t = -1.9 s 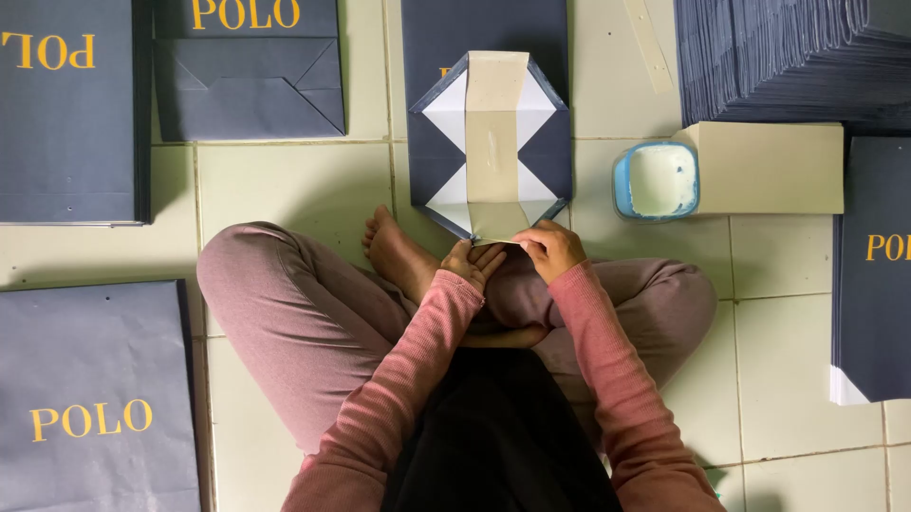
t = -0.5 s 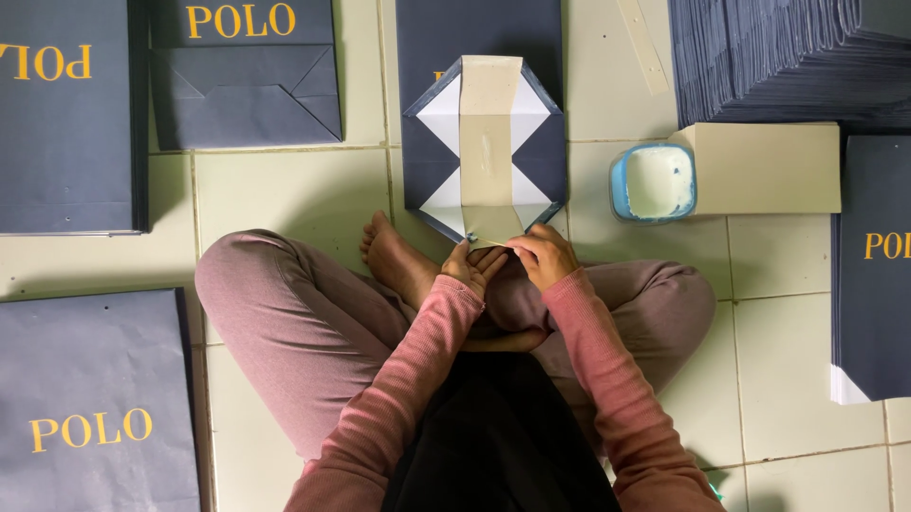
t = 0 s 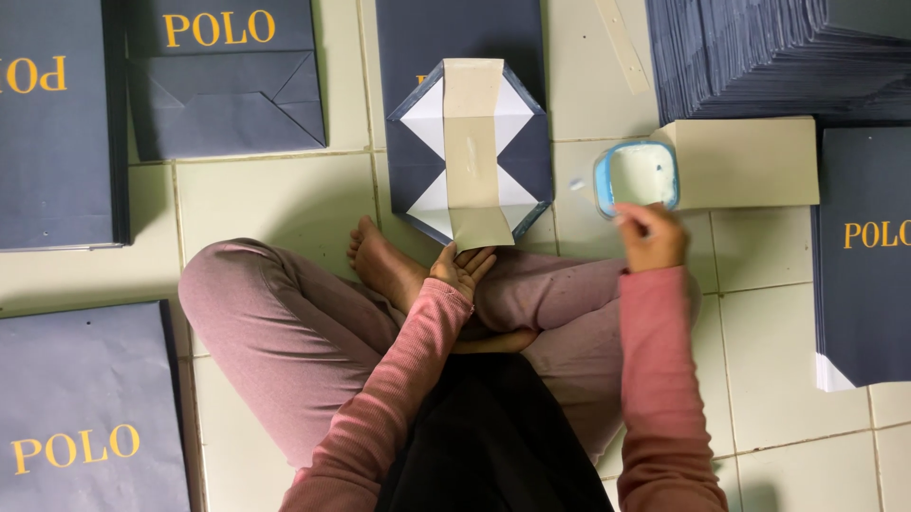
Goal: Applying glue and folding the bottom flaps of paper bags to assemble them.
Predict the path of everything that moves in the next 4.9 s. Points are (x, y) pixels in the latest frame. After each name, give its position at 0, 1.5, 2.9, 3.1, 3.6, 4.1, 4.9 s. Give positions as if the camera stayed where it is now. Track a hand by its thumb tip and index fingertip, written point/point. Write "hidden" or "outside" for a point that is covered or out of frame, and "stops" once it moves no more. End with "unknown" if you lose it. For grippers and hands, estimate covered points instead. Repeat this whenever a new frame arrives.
thin wooden glue applicator stick: (604, 203) (564, 223) (539, 230) (496, 231) (528, 235) (536, 224) (472, 208)
right hand: (620, 216)/(614, 207) (587, 232)/(577, 222) (558, 230)/(547, 228) (512, 229)/(502, 230) (545, 231)/(534, 234) (556, 218)/(541, 224) (489, 206)/(478, 205)

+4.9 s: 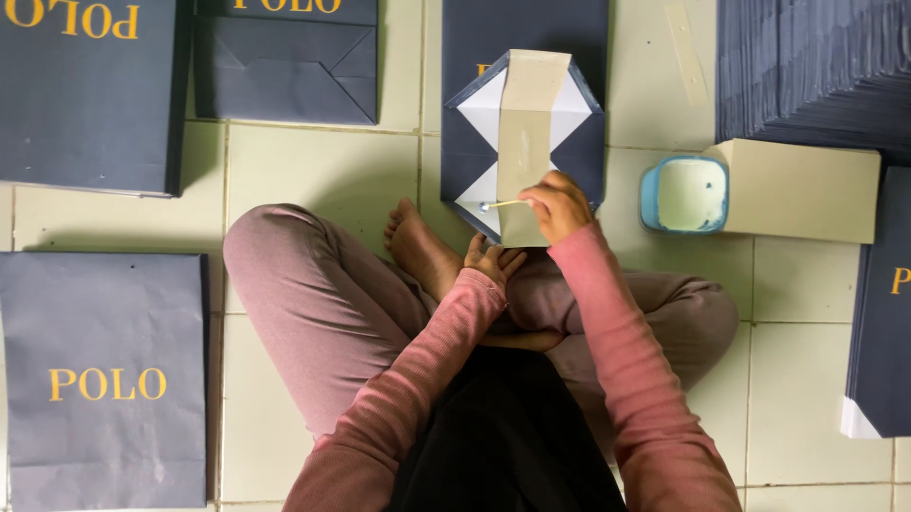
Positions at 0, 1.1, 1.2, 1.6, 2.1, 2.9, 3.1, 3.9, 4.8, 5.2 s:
thin wooden glue applicator stick: (515, 202) (474, 190) (485, 198) (487, 205) (498, 215) (510, 224) (528, 218) (513, 220) (531, 234) (490, 207)
right hand: (533, 202)/(522, 200) (488, 186)/(478, 191) (499, 194)/(488, 201) (503, 198)/(493, 207) (512, 210)/(504, 218) (525, 219)/(517, 225) (547, 213)/(534, 217) (529, 215)/(518, 220) (548, 228)/(537, 233) (507, 203)/(492, 210)

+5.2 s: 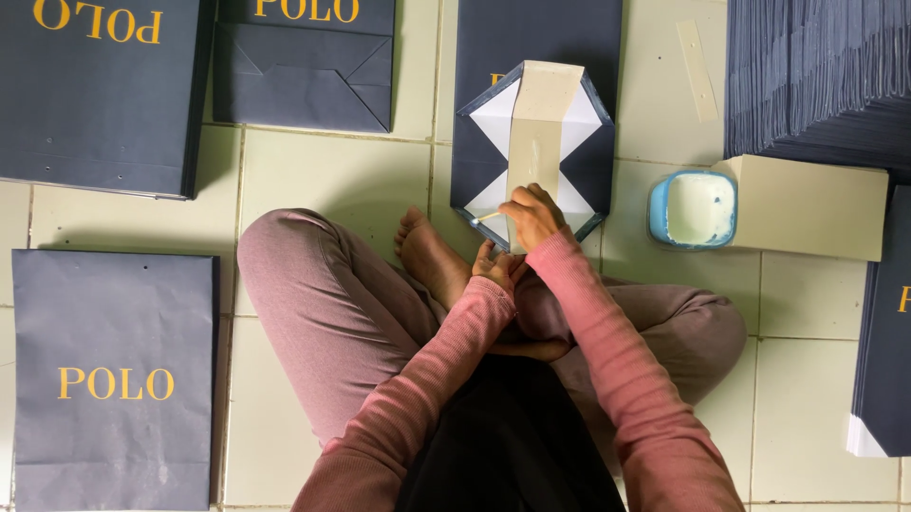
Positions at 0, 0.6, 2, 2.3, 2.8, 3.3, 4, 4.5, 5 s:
navy POLO paper bag: (535, 115) (533, 116) (530, 97) (531, 95) (532, 97) stops
thin wooden glue applicator stick: (500, 213) (584, 217) (734, 236) stops
left hand: (513, 256)/(498, 236) (511, 257)/(495, 236) (459, 160)/(473, 123) (456, 159)/(479, 140) (460, 162)/(481, 152) (459, 165)/(475, 140) (499, 170)/(489, 122) (499, 167)/(490, 123) (513, 198)/(560, 170)
right hand: (516, 210)/(501, 217) (612, 227)/(594, 221) (589, 149)/(577, 128) (600, 150)/(573, 140) (493, 149)/(462, 127) (525, 180)/(497, 172) (512, 165)/(490, 132) (602, 163)/(588, 136) (604, 167)/(594, 136)

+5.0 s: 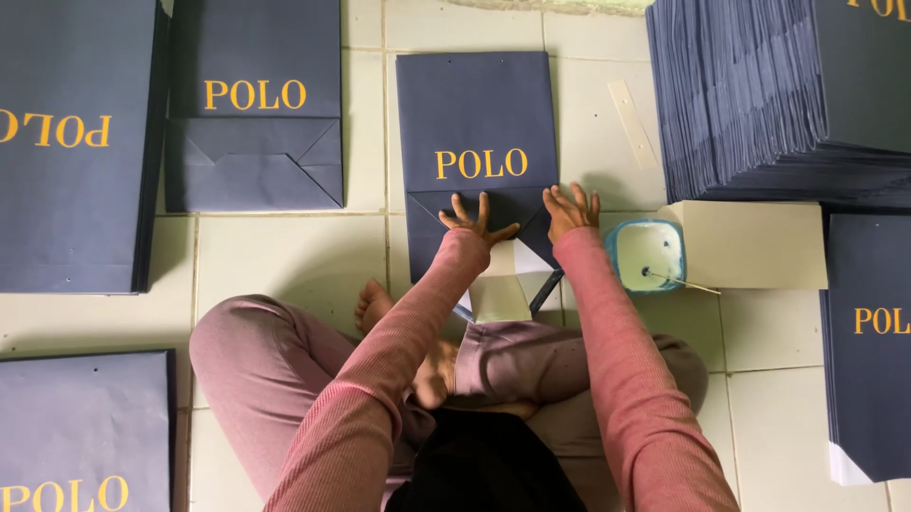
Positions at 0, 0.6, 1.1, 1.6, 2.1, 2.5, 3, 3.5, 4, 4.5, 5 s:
left hand: (470, 260)/(514, 229) (481, 262)/(518, 233) (442, 223)/(463, 211) (451, 239)/(459, 200) (445, 265)/(452, 222) (421, 289)/(421, 250) (416, 302)/(401, 271) (489, 255)/(474, 223) (496, 260)/(494, 225) stops
right hand: (558, 219)/(545, 191) (535, 257)/(520, 238) (515, 359)/(503, 333) (446, 275)/(455, 240) (441, 267)/(457, 226) (439, 261)/(452, 221) (443, 264)/(451, 222) (500, 248)/(496, 220) (502, 242)/(499, 216) (540, 272)/(535, 255) (551, 288)/(543, 266)

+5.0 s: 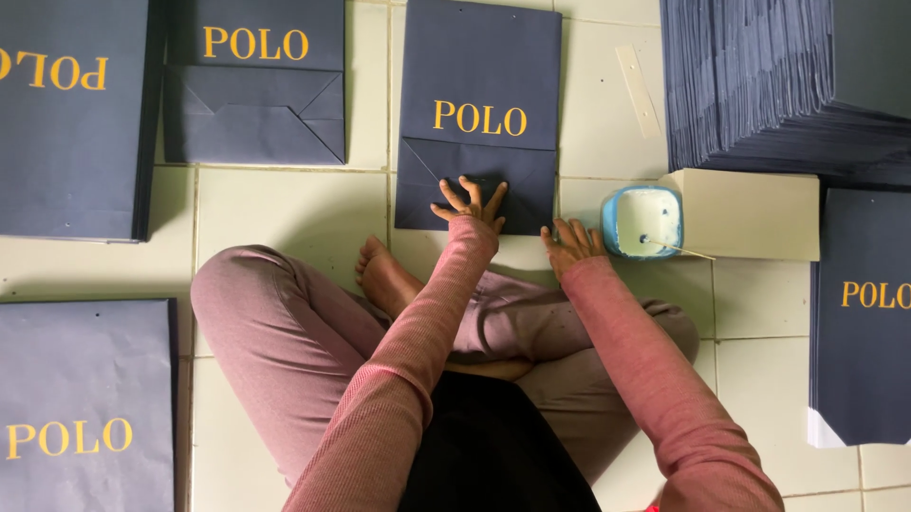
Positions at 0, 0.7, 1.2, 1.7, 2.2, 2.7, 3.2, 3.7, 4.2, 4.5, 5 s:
navy POLO paper bag: (478, 118) (459, 120) (469, 134) stops
left hand: (502, 221)/(502, 189) (485, 228)/(484, 191) (459, 249)/(446, 209) (462, 252)/(451, 211) (462, 251)/(451, 211) (461, 253)/(452, 212) (462, 253)/(452, 212) (461, 253)/(451, 212) (460, 253)/(449, 213) (461, 253)/(450, 212) (484, 250)/(481, 209)
right hand: (550, 254)/(543, 233) (519, 251)/(507, 227) (483, 207)/(471, 195) (482, 197)/(461, 198) (503, 203)/(484, 203) (484, 209)/(456, 177) (497, 216)/(464, 187) (493, 210)/(467, 179) (583, 174)/(573, 191) (497, 207)/(493, 199) (491, 229)/(476, 200)

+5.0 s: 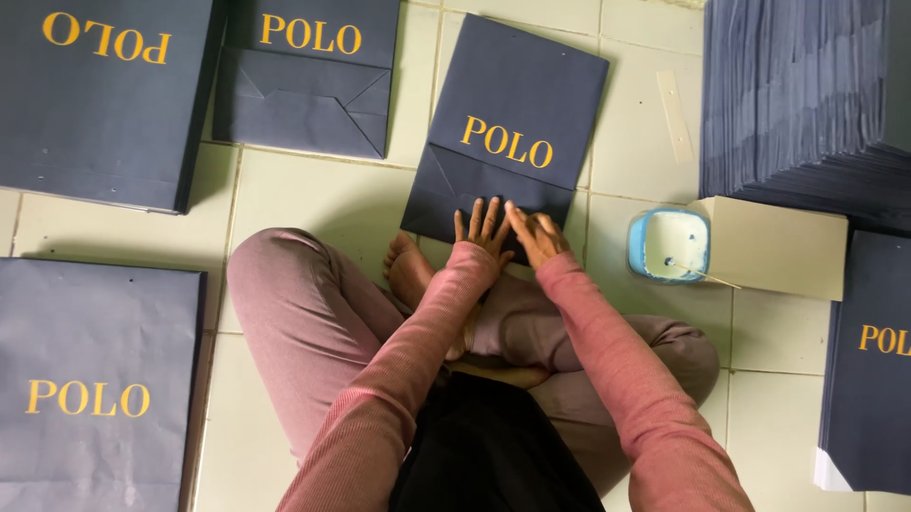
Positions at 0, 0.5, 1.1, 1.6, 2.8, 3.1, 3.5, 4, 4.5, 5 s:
left hand: (511, 256)/(512, 216) (514, 253)/(508, 210) (498, 248)/(479, 202) (494, 245)/(479, 203) (493, 246)/(480, 202) (492, 247)/(479, 203) (490, 247)/(478, 203) (482, 256)/(473, 205) (463, 265)/(443, 225) (508, 262)/(505, 221)
right hand: (518, 237)/(508, 206) (523, 237)/(501, 211) (516, 243)/(510, 206) (506, 244)/(532, 193) (545, 261)/(516, 232) (549, 269)/(527, 236) (510, 239)/(512, 204) (506, 241)/(510, 207) stops

